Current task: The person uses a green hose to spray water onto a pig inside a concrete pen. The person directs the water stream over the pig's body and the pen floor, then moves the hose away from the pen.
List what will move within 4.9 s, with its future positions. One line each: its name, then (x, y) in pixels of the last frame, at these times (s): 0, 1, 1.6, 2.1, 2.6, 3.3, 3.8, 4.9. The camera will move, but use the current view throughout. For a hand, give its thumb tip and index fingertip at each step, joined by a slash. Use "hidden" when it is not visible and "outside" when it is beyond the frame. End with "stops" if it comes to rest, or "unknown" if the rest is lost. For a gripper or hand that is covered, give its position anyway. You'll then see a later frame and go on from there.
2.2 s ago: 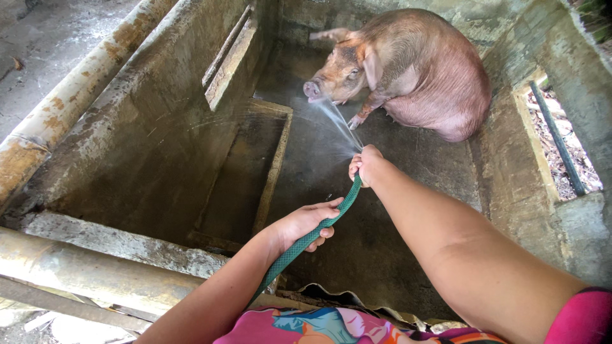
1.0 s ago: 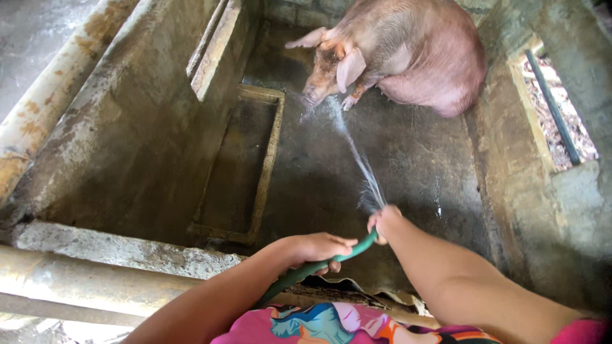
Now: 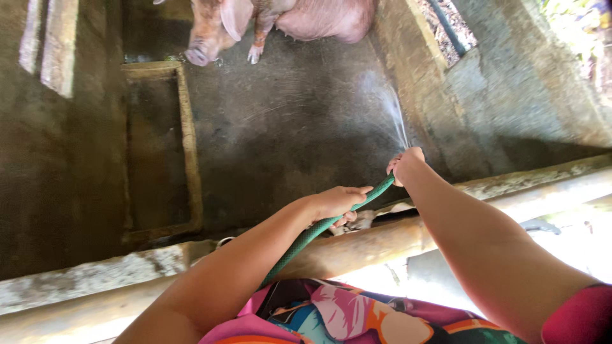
green garden hose: (321, 226) (300, 213) (292, 223) (355, 237) (286, 240) (281, 240) (277, 244) (264, 259)
left hand: (362, 198)/(370, 188) (327, 147)/(333, 137) (314, 173)/(319, 164) (398, 183)/(405, 180) (313, 183)/(320, 174) (305, 182)/(313, 176) (296, 188)/(302, 177) (286, 195)/(300, 190)
right hand: (411, 154)/(406, 157) (330, 106)/(329, 109) (330, 129)/(329, 131) (429, 159)/(424, 158) (323, 147)/(323, 148) (321, 149)/(322, 147) (301, 153)/(304, 151) (297, 168)/(298, 164)

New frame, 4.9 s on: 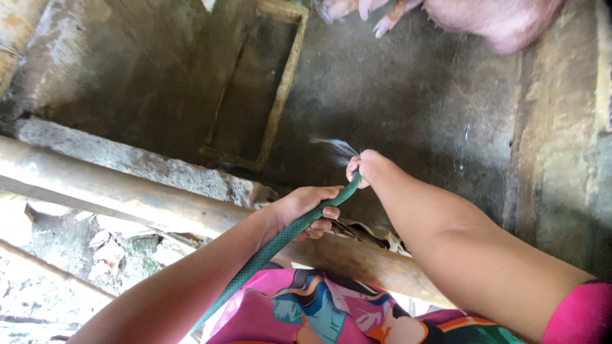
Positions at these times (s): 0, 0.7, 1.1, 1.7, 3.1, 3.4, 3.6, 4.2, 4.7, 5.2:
green garden hose: (290, 232) (282, 232) (285, 195) (275, 205) (307, 227) (307, 207) (304, 218) (307, 206) (307, 223) (306, 211)
left hand: (338, 191)/(354, 191) (332, 188)/(330, 203) (335, 144)/(350, 140) (326, 153)/(339, 150) (366, 190)/(377, 190) (369, 160)/(378, 156) (371, 180)/(382, 186) (371, 166)/(380, 164) (380, 197)/(386, 202) (381, 178)/(386, 183)
right hand: (357, 159)/(360, 157) (352, 165)/(355, 164) (365, 106)/(368, 108) (351, 120)/(352, 121) (390, 164)/(389, 164) (399, 126)/(399, 127) (397, 163)/(398, 164) (414, 138)/(408, 138) (419, 191)/(415, 190) (423, 166)/(417, 166)

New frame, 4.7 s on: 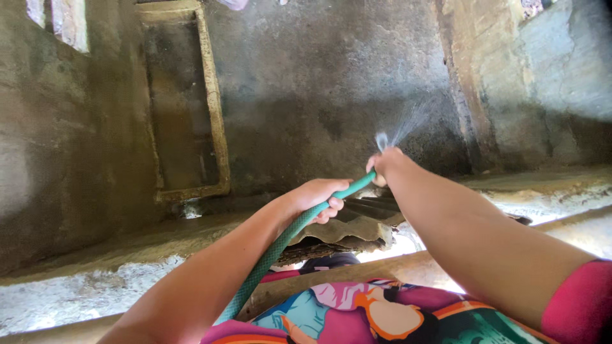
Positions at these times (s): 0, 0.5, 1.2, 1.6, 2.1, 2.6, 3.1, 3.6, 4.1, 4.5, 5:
green garden hose: (290, 232) (284, 221) (279, 208) (293, 221) (291, 206) (293, 211) (300, 213) (301, 215) (284, 190) (295, 185) (299, 193)
left hand: (347, 185)/(356, 184) (340, 167)/(348, 166) (327, 150)/(336, 148) (348, 177)/(356, 174) (338, 154)/(350, 152) (344, 164)/(351, 162) (352, 171)/(361, 169) (351, 169)/(360, 170) (321, 128)/(338, 123) (350, 105)/(369, 104) (363, 110)/(364, 124)
right hand: (387, 154)/(382, 156) (382, 129)/(376, 132) (379, 100)/(373, 104) (403, 145)/(397, 148) (394, 110)/(388, 113) (403, 126)/(397, 130) (413, 133)/(407, 138) (410, 132)/(405, 136) (386, 65)/(381, 72) (415, 49)/(403, 53) (429, 60)/(416, 63)

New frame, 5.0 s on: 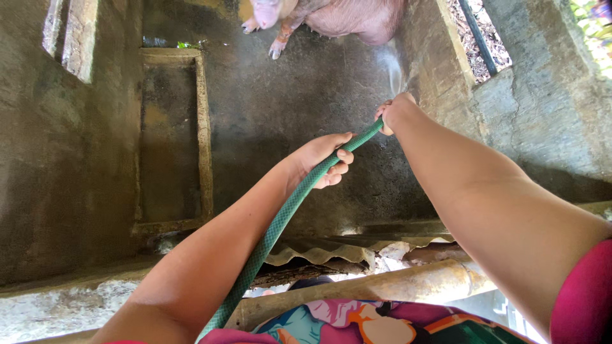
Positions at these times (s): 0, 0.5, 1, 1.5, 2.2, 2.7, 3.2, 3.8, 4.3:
green garden hose: (287, 211) (276, 211) (255, 192) (248, 189) (249, 189) (249, 192) stops
left hand: (350, 133)/(350, 145) (327, 131)/(336, 141) (290, 109)/(303, 100) (278, 106)/(292, 97) (280, 107)/(293, 96) (280, 110)/(292, 99) stops
right hand: (402, 102)/(392, 103) (376, 90)/(365, 93) (332, 47)/(330, 51) (321, 37)/(318, 44) (320, 36)/(315, 43) (317, 38)/(315, 45) (316, 39)/(312, 47) (316, 36)/(314, 48) (316, 40)/(309, 47)

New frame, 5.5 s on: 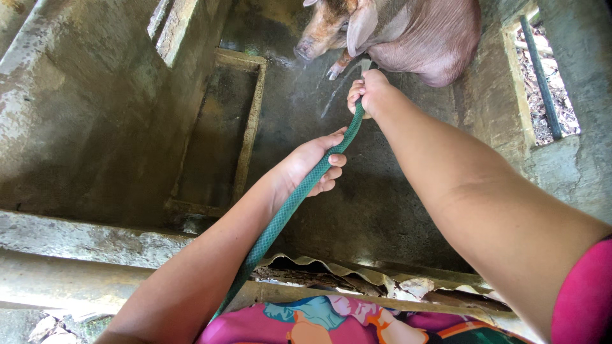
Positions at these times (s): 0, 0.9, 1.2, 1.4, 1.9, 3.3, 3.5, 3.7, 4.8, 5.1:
green garden hose: (292, 204) (294, 208) (295, 210) (295, 211) (300, 216) stops
left hand: (340, 137)/(351, 128) (343, 140)/(354, 130) (344, 141)/(353, 134) (345, 143)/(355, 136) (348, 152)/(359, 143) (347, 152)/(357, 145) stops
right hand: (365, 71)/(364, 82) (362, 78)/(362, 86) (362, 82)/(362, 89) (361, 86)/(361, 93) (358, 97)/(360, 104) (353, 101)/(356, 107) stops

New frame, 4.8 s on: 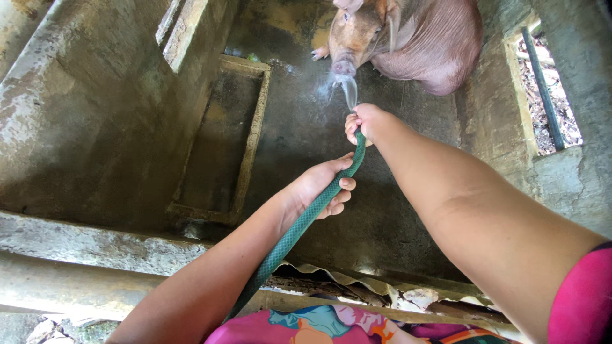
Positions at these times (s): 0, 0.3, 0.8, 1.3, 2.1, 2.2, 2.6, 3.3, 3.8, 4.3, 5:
green garden hose: (302, 223) (301, 222) (300, 220) (298, 226) (298, 229) (298, 229) (300, 230) (303, 232) (262, 175) (258, 179) (260, 187)
left hand: (349, 160)/(358, 153) (347, 159)/(355, 151) (347, 157)/(356, 148) (345, 165)/(353, 156) (344, 169)/(354, 159) (344, 169)/(353, 160) (344, 169)/(353, 161) (345, 171)/(353, 162) (300, 101)/(312, 81) (294, 102)/(305, 86) (294, 110)/(306, 91)
right hand: (354, 108)/(357, 115) (354, 106)/(357, 112) (354, 103)/(356, 110) (354, 109)/(354, 116) (350, 110)/(352, 118) (350, 110)/(351, 118) (351, 111)/(352, 119) (348, 110)/(348, 119) (323, 10)/(316, 23) (324, 11)/(315, 24) (317, 23)/(315, 30)

